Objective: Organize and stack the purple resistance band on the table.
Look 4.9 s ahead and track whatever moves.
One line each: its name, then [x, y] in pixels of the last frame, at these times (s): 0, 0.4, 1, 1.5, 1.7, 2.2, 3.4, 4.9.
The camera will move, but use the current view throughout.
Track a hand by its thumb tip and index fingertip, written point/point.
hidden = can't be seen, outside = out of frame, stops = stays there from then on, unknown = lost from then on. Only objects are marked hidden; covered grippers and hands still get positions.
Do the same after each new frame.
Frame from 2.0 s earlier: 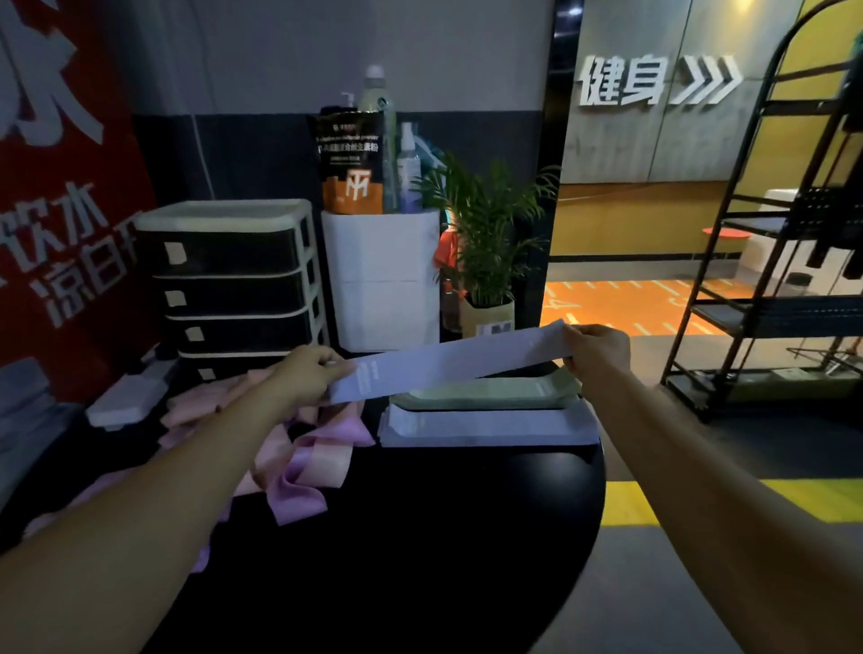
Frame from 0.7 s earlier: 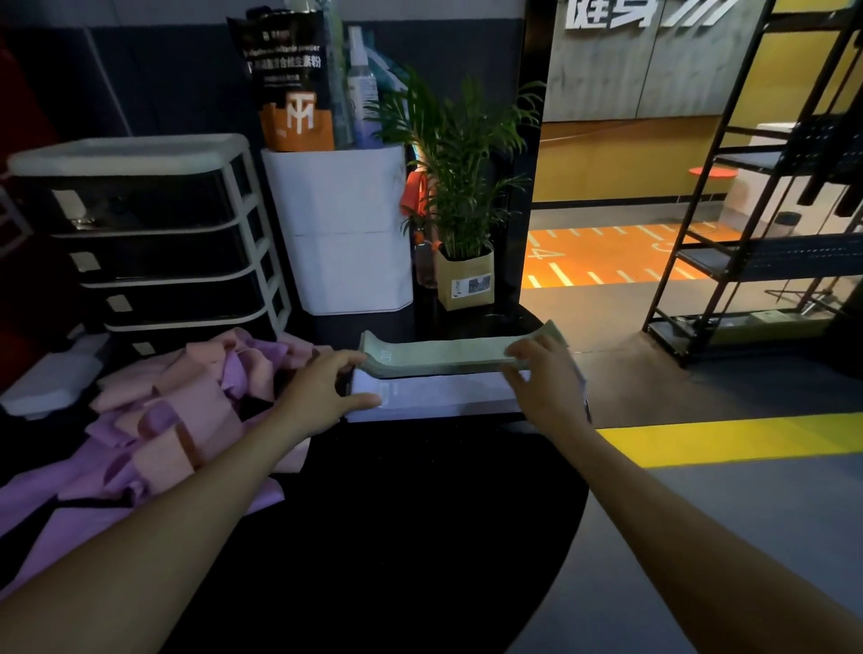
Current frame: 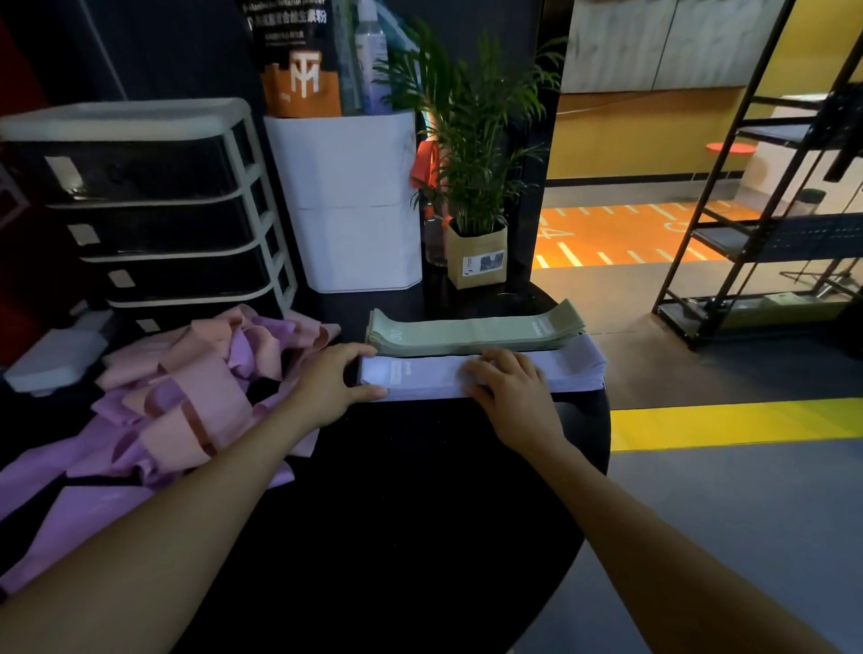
lavender-blue resistance band: [465, 372] [455, 377] [464, 391] stops
pink resistance band: hidden hidden hidden hidden hidden [231, 308] [158, 329] [135, 387]
violet resistance band: [265, 444] [265, 444] [265, 444] [216, 411] [194, 369] [126, 323] [199, 410] [217, 416]
left hand: [385, 390]/[374, 349] [373, 374]/[369, 341] [206, 441]/[207, 425] [217, 433]/[205, 406] [165, 362]/[177, 380] [32, 329]/[50, 349] [130, 319]/[157, 324] [84, 351]/[104, 357]
right hand: [469, 383]/[466, 364] [465, 384]/[465, 366] [293, 432]/[288, 401] [233, 379]/[226, 383] [233, 343]/[216, 340] [278, 267]/[276, 276] [198, 353]/[209, 350] [214, 352]/[209, 361]

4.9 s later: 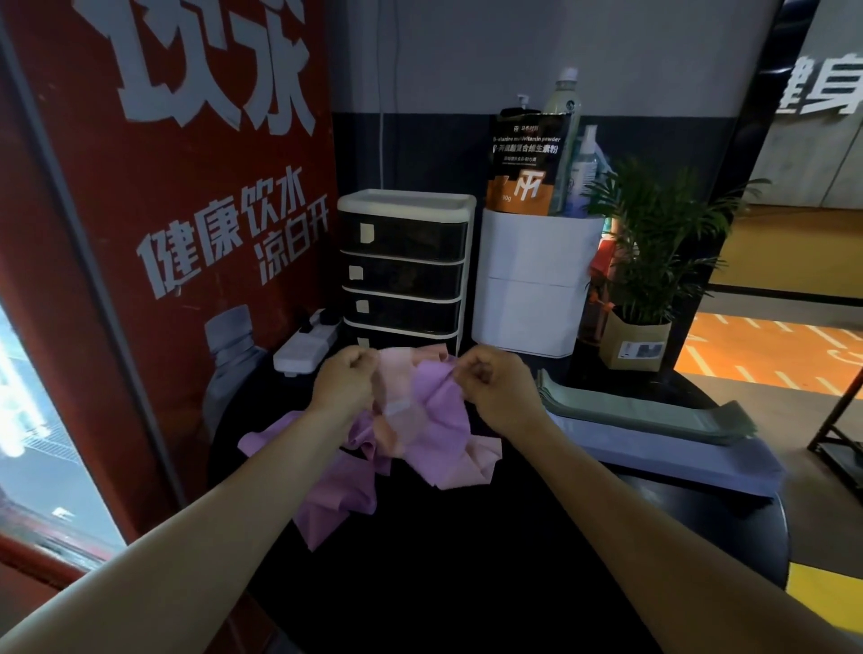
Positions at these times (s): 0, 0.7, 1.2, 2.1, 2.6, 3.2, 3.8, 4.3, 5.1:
pink resistance band: [394, 384] [386, 368] [423, 249] [468, 277] [503, 383] [558, 422] [580, 402] [561, 384] [612, 511]
violet resistance band: [437, 421] [458, 420] [447, 394] [433, 444] stops
left hand: [372, 352]/[383, 359] [338, 325]/[349, 330] [395, 183]/[404, 182] [376, 190]/[380, 194] [503, 281]/[489, 271] [564, 290]/[563, 288] [591, 262]/[598, 265] [465, 307]/[472, 310] [491, 481]/[493, 474]
right hand: [458, 372]/[456, 378] [520, 385]/[515, 393] [489, 374]/[485, 367] [473, 263]/[475, 290] [545, 281]/[539, 299] [580, 297]/[575, 293] [578, 372]/[585, 345] [644, 443]/[667, 454] [762, 538]/[767, 537]

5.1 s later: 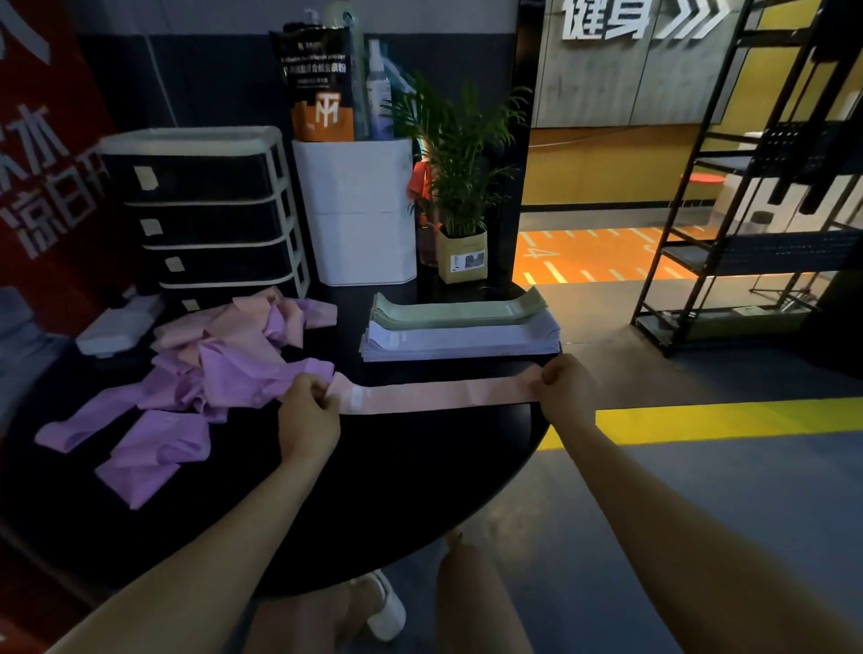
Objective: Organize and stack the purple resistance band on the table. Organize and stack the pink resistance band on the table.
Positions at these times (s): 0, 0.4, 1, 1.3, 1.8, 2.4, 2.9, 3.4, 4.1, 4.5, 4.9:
pink resistance band: [438, 395] [433, 396] [436, 390] [434, 389] [432, 389] [418, 390] [442, 392] stops
pink resistance band: hidden hidden hidden hidden hidden hidden hidden [229, 317] [222, 322] [225, 273] [276, 278]
violet resistance band: [254, 378] [254, 378] [254, 378] [254, 378] [254, 378] [254, 378] [254, 378] [195, 357] [176, 382] [215, 394] [215, 394]
left hand: [327, 398]/[327, 392] [325, 404]/[333, 394] [323, 397]/[329, 388] [322, 396]/[333, 380] [332, 402]/[338, 386] [327, 397]/[334, 380] [239, 352]/[242, 324] [171, 336]/[177, 322] [143, 364]/[167, 336] [183, 274]/[167, 249] [254, 276]/[269, 282]
right hand: [543, 382]/[544, 379] [524, 384]/[521, 368] [543, 378]/[541, 368] [545, 380]/[540, 389] [437, 384]/[438, 362] [409, 392]/[406, 379] [290, 343]/[287, 330] [243, 317]/[243, 301] [228, 298]/[230, 297] [216, 211]/[206, 207] [266, 207]/[250, 211]

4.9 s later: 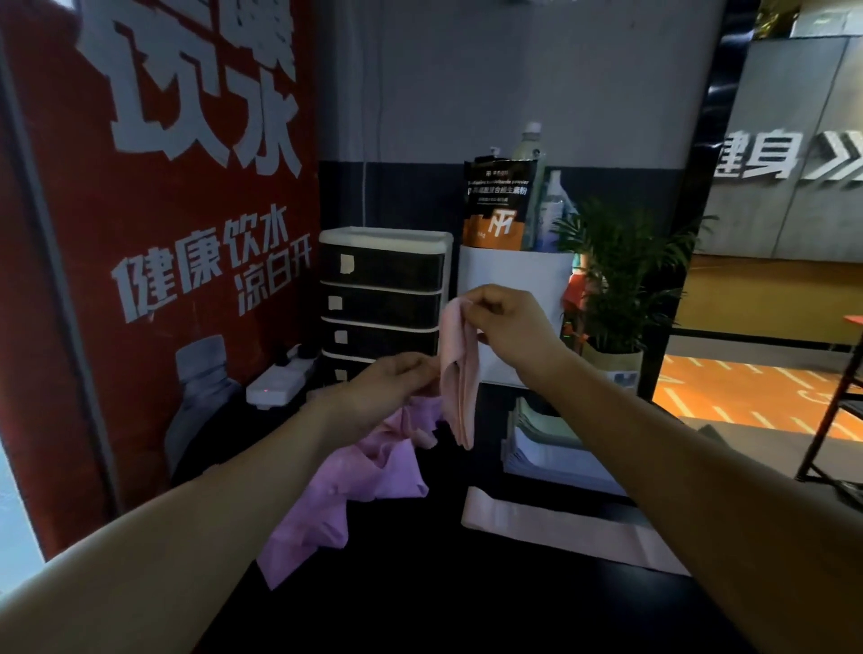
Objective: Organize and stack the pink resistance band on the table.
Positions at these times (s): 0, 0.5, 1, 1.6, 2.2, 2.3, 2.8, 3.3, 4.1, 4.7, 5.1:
pink resistance band: [458, 371] [527, 376] [527, 377] [544, 410] [583, 409] [592, 425] [606, 531] [596, 538] [588, 540] [596, 540] [598, 541]
left hand: [439, 365]/[450, 373] [508, 413]/[520, 417] [436, 314]/[448, 313] [543, 323]/[544, 304] [504, 465]/[504, 464] [481, 466]/[479, 468] [472, 475]/[468, 469] [472, 494]/[464, 490] [460, 496]/[461, 487] stops
right hand: [467, 303]/[451, 304] [545, 321]/[527, 333] [541, 366]/[530, 371] [547, 260]/[538, 272] [720, 333]/[710, 339] [738, 368]/[743, 376] [754, 534]/[763, 556] [749, 565]/[749, 570] [672, 536]/[671, 515] [638, 546]/[631, 536] [640, 547]/[633, 533]

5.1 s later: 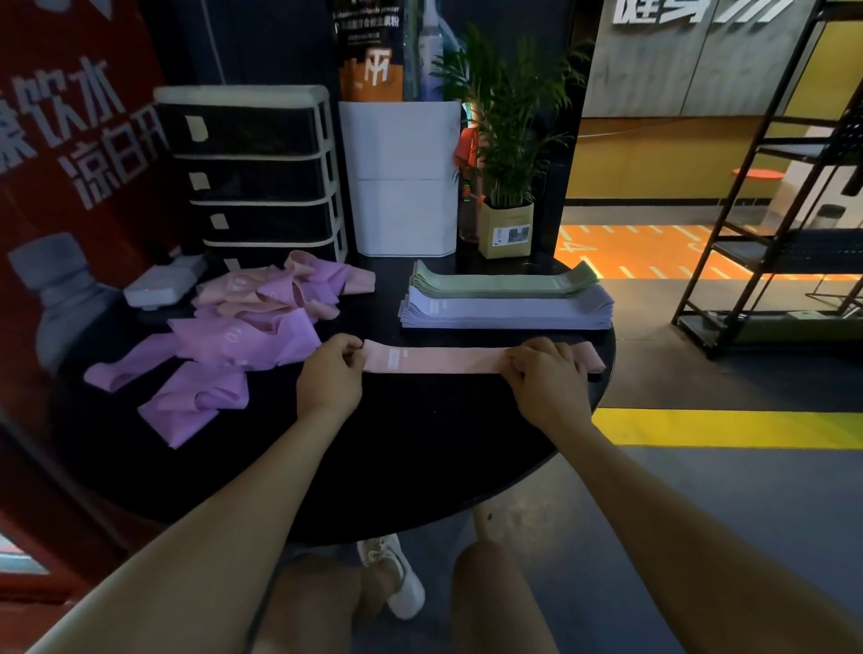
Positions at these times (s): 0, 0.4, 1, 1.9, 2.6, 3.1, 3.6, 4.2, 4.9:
pink resistance band: [472, 360] [485, 358] [492, 357] [444, 338] stops
pink resistance band: hidden hidden hidden hidden [285, 177] [311, 159] [356, 188] [329, 240] [348, 251]
violet resistance band: [307, 282] [307, 282] [307, 282] [302, 276] [285, 221] [271, 213] [231, 208] [297, 290] [248, 231]
left hand: [355, 348]/[357, 342] [374, 354]/[373, 329] [370, 339]/[371, 318] [285, 284]/[280, 270] [258, 196]/[262, 200] [199, 186]/[198, 194] [133, 197]/[139, 209] [287, 263]/[297, 267] [227, 216]/[232, 223]
right hand: [508, 360]/[506, 352] [431, 367]/[427, 340] [415, 339]/[412, 320] [316, 292]/[314, 300] [306, 150]/[295, 155] [349, 124]/[344, 130] [415, 148]/[418, 162] [335, 191]/[335, 205] [397, 226]/[395, 234]

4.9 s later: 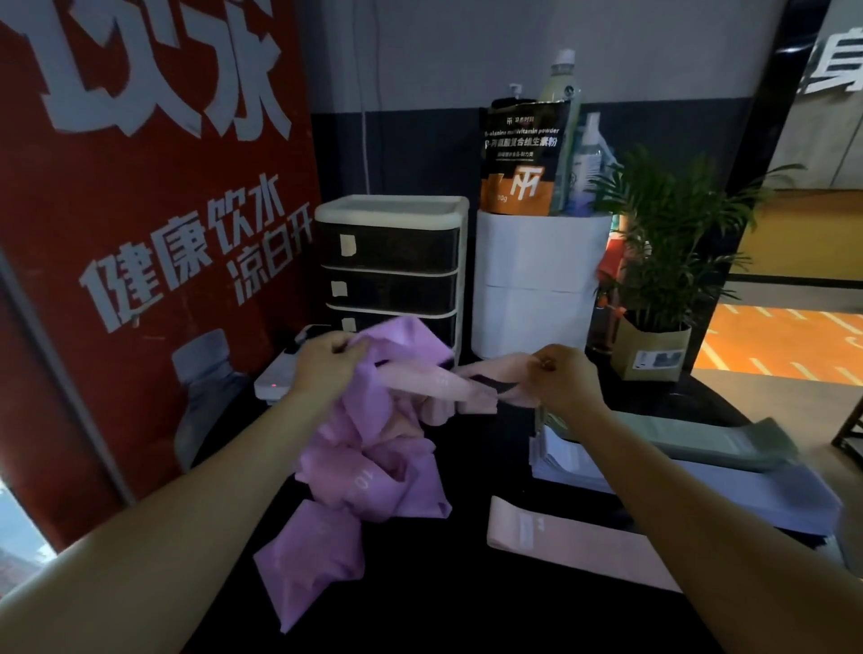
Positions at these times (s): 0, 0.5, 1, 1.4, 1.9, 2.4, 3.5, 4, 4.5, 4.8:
pink resistance band: [479, 380] [491, 404] [488, 380] [474, 387] [459, 378] [486, 371] [494, 408] [479, 380] [498, 420] [478, 416]
violet resistance band: [384, 361] [380, 417] [357, 473] stops
left hand: [365, 341]/[369, 347] [388, 377]/[372, 356] [469, 309]/[480, 312] [426, 257]/[446, 276] [442, 251]/[456, 276] [418, 327]/[373, 352] [371, 374]/[387, 358] [364, 362]/[364, 343] [399, 373]/[411, 346] [460, 330]/[469, 292]
right hand: [539, 360]/[533, 365] [517, 346]/[509, 350] [498, 269]/[488, 274] [488, 326]/[490, 312] [459, 371]/[470, 357] [568, 330]/[600, 369] [624, 384]/[609, 374] [625, 349]/[641, 357] [607, 412]/[619, 402] [566, 352]/[561, 356]

